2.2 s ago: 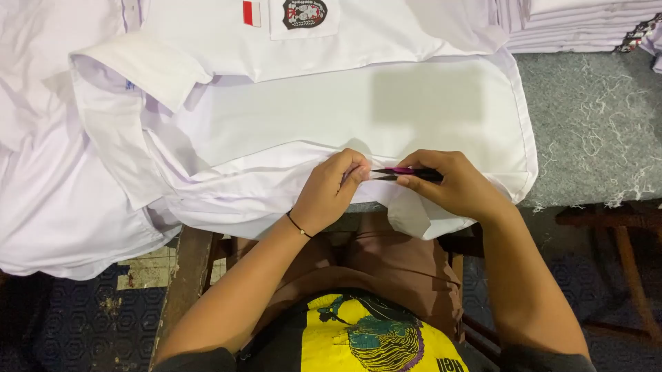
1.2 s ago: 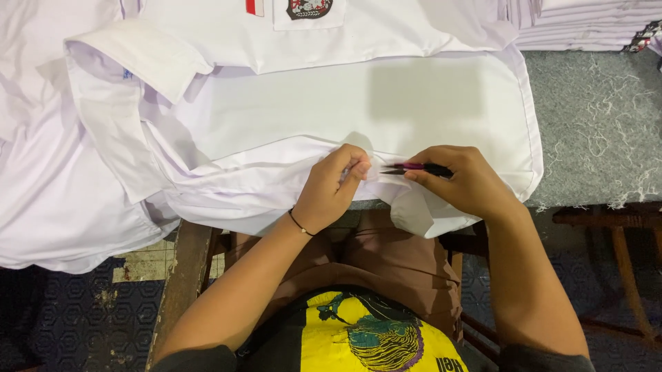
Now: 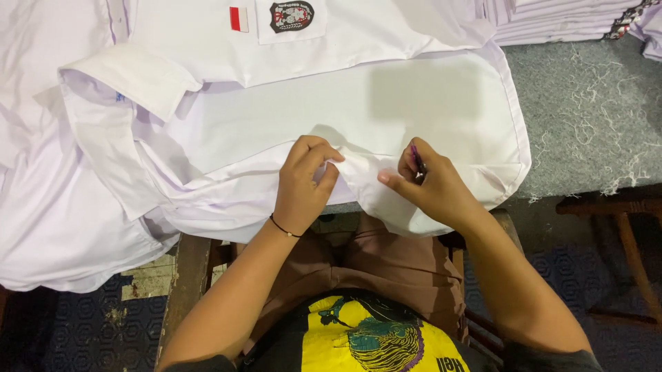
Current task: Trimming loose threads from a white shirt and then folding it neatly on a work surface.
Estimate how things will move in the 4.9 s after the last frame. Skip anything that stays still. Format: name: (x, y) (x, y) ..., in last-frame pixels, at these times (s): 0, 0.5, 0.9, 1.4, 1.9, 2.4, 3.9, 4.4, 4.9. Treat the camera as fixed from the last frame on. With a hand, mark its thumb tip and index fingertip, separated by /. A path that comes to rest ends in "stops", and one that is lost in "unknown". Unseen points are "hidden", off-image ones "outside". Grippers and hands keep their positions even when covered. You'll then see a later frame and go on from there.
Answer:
pink and black thread snips: (418, 163) (438, 175) (449, 165) (544, 115) (563, 124) stops
left hand: (330, 162)/(338, 162) (313, 144)/(320, 139) (314, 143)/(319, 140) (309, 151)/(323, 144) (311, 152)/(325, 145) (354, 173)/(374, 149) (365, 112)/(354, 112) (405, 168)/(416, 136) (404, 169)/(411, 134)
right hand: (383, 176)/(413, 171) (416, 189)/(427, 176) (427, 172)/(444, 174) (527, 123)/(541, 113) (502, 137)/(508, 121) (385, 169)/(369, 163) (499, 141)/(498, 143) (412, 202)/(416, 159) (430, 193)/(444, 151)

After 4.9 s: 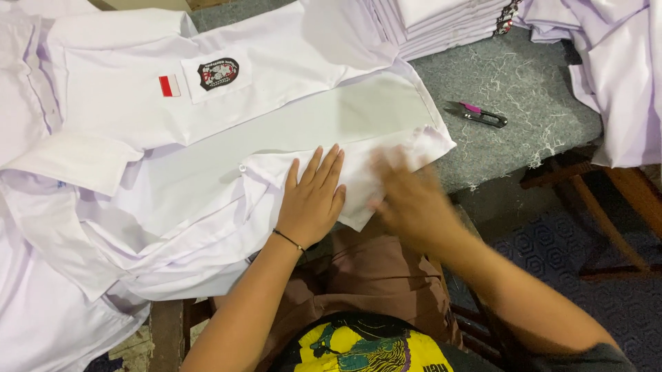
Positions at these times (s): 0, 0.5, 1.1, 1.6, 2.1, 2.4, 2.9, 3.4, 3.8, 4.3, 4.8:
white shirt with badge and flag patch: (234, 151) (233, 152) (233, 152) (232, 152) (232, 152) (233, 153) (225, 153) (229, 164) (226, 172) (245, 169) (235, 169)
left hand: (343, 187)/(342, 154) (336, 188)/(338, 154) (335, 188)/(338, 153) (445, 306)/(474, 286) (449, 288)/(464, 276) (419, 245)/(400, 176) (292, 235)/(302, 218) (158, 294)/(168, 283) (185, 257)/(194, 234) (369, 224)/(366, 178) (289, 227)/(296, 206)
right hand: (370, 203)/(372, 163) (416, 195)/(434, 162) (440, 167)/(459, 141) (388, 162)/(364, 143) (393, 156)/(367, 146) (394, 157)/(368, 146) (382, 228)/(352, 203) (462, 213)/(454, 227) (479, 252)/(484, 264) (471, 269)/(472, 276) (460, 294)/(438, 290)

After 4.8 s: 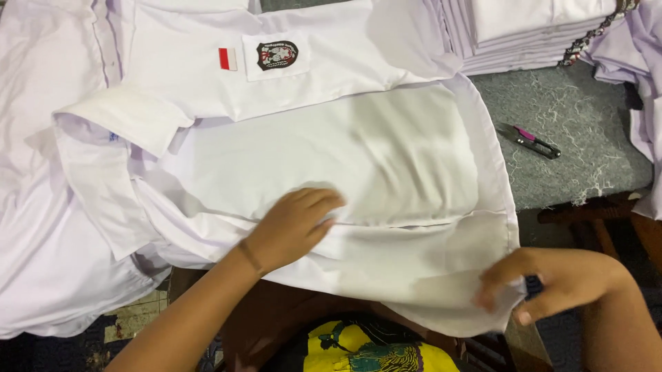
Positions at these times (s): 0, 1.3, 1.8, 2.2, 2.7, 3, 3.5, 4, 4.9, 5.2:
white shirt with badge and flag patch: (295, 153) (287, 149) (288, 147) (287, 145) (289, 145) (291, 145) (287, 143) (287, 142) (290, 150) (293, 151)
left hand: (334, 221)/(343, 201) (308, 266)/(318, 262) (310, 265)/(316, 263) (311, 268)/(319, 263) (312, 266)/(320, 261) (311, 266)/(319, 261) (309, 269)/(315, 264) (301, 277)/(312, 262) (193, 254)/(209, 243) (200, 237)/(201, 234)
right hand: (518, 322)/(482, 312) (456, 195)/(464, 161) (364, 223)/(365, 188) (536, 196)/(558, 159) (510, 227)/(535, 187) (517, 205)/(526, 168) (505, 179)/(514, 144) (500, 181)/(521, 154) (338, 290)/(335, 278) (310, 279)/(300, 257)

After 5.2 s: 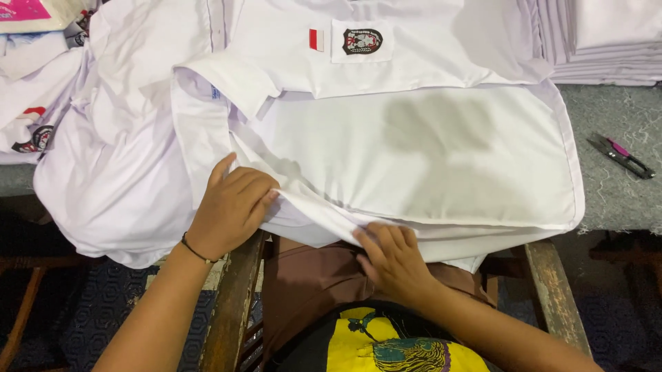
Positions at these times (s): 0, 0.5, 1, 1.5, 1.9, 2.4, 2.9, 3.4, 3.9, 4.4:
white shirt with badge and flag patch: (370, 129) (368, 128) (368, 126) (366, 125) (368, 123) (372, 112) (369, 108) (368, 105) (368, 101) (366, 100)
left hand: (277, 193)/(276, 191) (273, 158)/(262, 165) (285, 149)/(271, 152) (244, 162)/(267, 163) (246, 136)/(263, 134) (268, 89)/(280, 88) (251, 160)/(210, 137) (256, 146)/(253, 121) (256, 143)/(262, 137) (267, 119)/(250, 75)
right hand: (361, 255)/(357, 231) (442, 253)/(437, 240) (391, 231)/(380, 210) (535, 228)/(528, 219) (553, 154)/(541, 162) (502, 107)/(520, 100) (527, 179)/(543, 162) (590, 75)/(588, 59) (581, 120)/(574, 161) (577, 180)/(598, 208)

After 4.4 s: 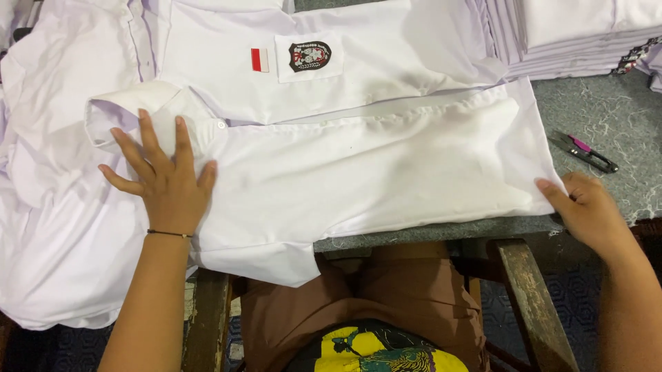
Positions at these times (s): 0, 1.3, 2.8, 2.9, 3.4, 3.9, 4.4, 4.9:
left hand: (211, 159)/(180, 117) (210, 158)/(210, 121) (588, 195)/(618, 159) (599, 217)/(639, 189) (416, 152)/(412, 127) (418, 148)/(407, 117) (404, 146)/(397, 117) (391, 144)/(396, 120)
right hand: (542, 183)/(566, 211) (518, 96)/(539, 84) (487, 182)/(502, 165) (486, 185)/(503, 165) (468, 149)/(504, 100) (429, 161)/(420, 146) (461, 152)/(482, 119) (536, 157)/(546, 125)

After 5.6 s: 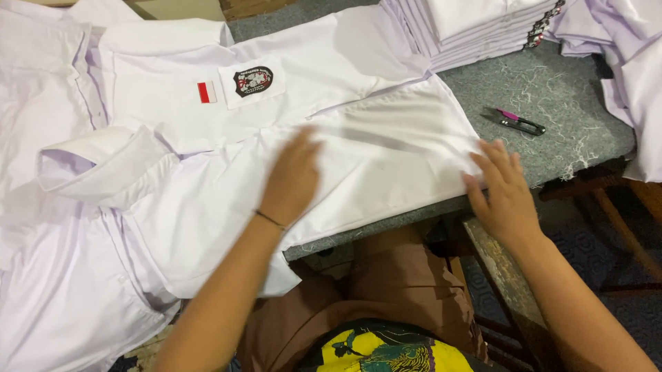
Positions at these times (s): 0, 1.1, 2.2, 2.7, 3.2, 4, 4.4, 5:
left hand: (309, 165)/(321, 143) (395, 216)/(396, 209) (420, 315)/(440, 289) (421, 307)/(426, 259) (367, 267)/(344, 205) (220, 192)/(212, 169) (219, 191)/(207, 165) (215, 193)/(206, 172)
right hand: (467, 180)/(470, 156) (420, 164)/(414, 142) (419, 164)/(414, 141) (418, 164)/(412, 141) (413, 168)/(411, 143) (241, 209)/(232, 178) (409, 136)/(427, 109) (342, 165)/(339, 135)

